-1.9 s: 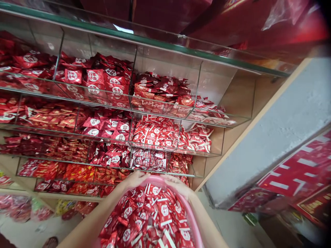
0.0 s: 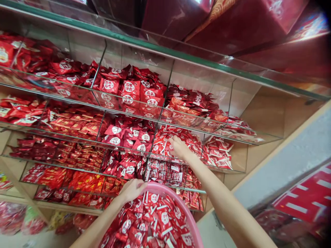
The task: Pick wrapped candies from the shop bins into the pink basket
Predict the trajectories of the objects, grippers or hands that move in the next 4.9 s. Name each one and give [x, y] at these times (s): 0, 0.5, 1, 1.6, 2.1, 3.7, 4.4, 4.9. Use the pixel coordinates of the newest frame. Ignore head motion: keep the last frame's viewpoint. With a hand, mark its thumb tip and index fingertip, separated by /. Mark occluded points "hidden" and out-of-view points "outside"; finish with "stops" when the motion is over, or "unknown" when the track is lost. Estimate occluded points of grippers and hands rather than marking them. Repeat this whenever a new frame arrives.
pink plastic basket of candies: [150, 221] [146, 235] [145, 244] [148, 235] [145, 229] [143, 246] [140, 245] outside
right hand: [172, 151]/[168, 142] [170, 151]/[168, 147] [172, 149]/[172, 146] [159, 197]/[156, 195] [155, 199]/[155, 196] [186, 148]/[185, 152] [171, 205]/[172, 211] [176, 221]/[174, 221]

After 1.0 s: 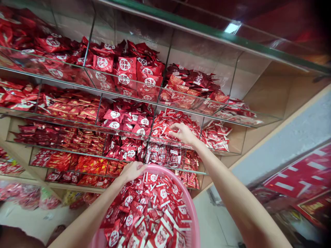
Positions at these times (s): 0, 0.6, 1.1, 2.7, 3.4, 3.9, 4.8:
pink plastic basket of candies: [146, 212] [149, 206] [146, 202] [145, 214] [141, 213] [142, 215] [145, 202]
right hand: [170, 132]/[170, 130] [157, 175]/[155, 174] [154, 178]/[154, 175] [184, 131]/[183, 135] [169, 181]/[170, 187] [173, 194]/[172, 195] [178, 141]/[179, 145]

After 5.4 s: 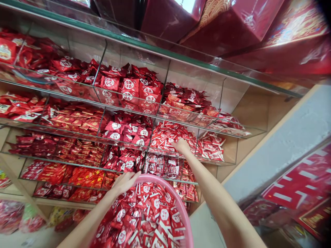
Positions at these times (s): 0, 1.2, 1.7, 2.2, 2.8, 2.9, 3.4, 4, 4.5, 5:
pink plastic basket of candies: [143, 216] [143, 227] [141, 228] [142, 229] [144, 222] [144, 221] [144, 219] [143, 220] [142, 220] [142, 223]
small red and white wrapped candy: hidden hidden hidden hidden hidden hidden hidden hidden [176, 142] [165, 170]
right hand: [171, 143]/[176, 143] [169, 200]/[174, 203] [169, 199]/[174, 204] [175, 197]/[181, 202] [177, 181]/[182, 187] [177, 173]/[182, 179] [158, 148]/[166, 143] [158, 151]/[166, 141] [176, 142]/[177, 141] [172, 170]/[170, 172]

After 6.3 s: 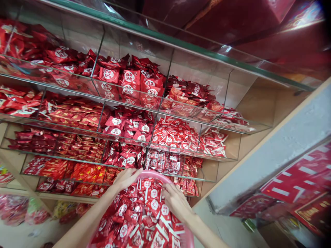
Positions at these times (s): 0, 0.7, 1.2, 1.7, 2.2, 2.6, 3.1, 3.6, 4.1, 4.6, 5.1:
pink plastic basket of candies: [142, 214] [144, 209] [144, 204] [145, 203] [147, 203] [146, 202] [146, 205] [146, 212] [143, 218] [141, 216] [141, 214]
right hand: [166, 195]/[162, 196] [183, 131]/[183, 127] [177, 118]/[179, 117] [174, 121]/[176, 122] [174, 123]/[173, 124] [167, 118]/[167, 118] [173, 121]/[171, 128] [176, 137]/[177, 137] [182, 135]/[180, 136] [161, 188]/[158, 188] [160, 193]/[158, 195]

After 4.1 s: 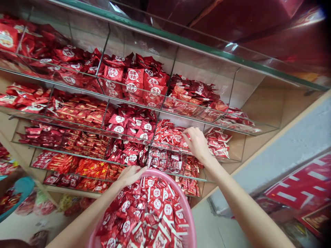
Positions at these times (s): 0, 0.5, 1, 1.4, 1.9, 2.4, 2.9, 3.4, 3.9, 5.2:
pink plastic basket of candies: [143, 214] [142, 212] [142, 210] [145, 206] [144, 208] [144, 211] [144, 213] [144, 212] [145, 206] [143, 209]
small red and white wrapped candy: hidden hidden hidden hidden [186, 140] [176, 155] hidden hidden hidden hidden
right hand: [184, 134]/[183, 135] [162, 186]/[159, 186] [161, 191]/[159, 192] [180, 158]/[177, 157] [186, 139]/[186, 140] [185, 157]/[183, 159] [167, 184]/[164, 184] [170, 190]/[164, 185] [186, 144]/[180, 139] [179, 145]/[175, 134]

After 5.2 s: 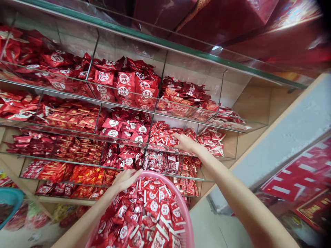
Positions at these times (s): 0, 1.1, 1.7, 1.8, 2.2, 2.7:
right hand: [174, 146]/[170, 136] [178, 211]/[177, 194] [173, 210]/[173, 205] [173, 206]/[174, 201] [186, 145]/[190, 147] [189, 146]/[189, 144]

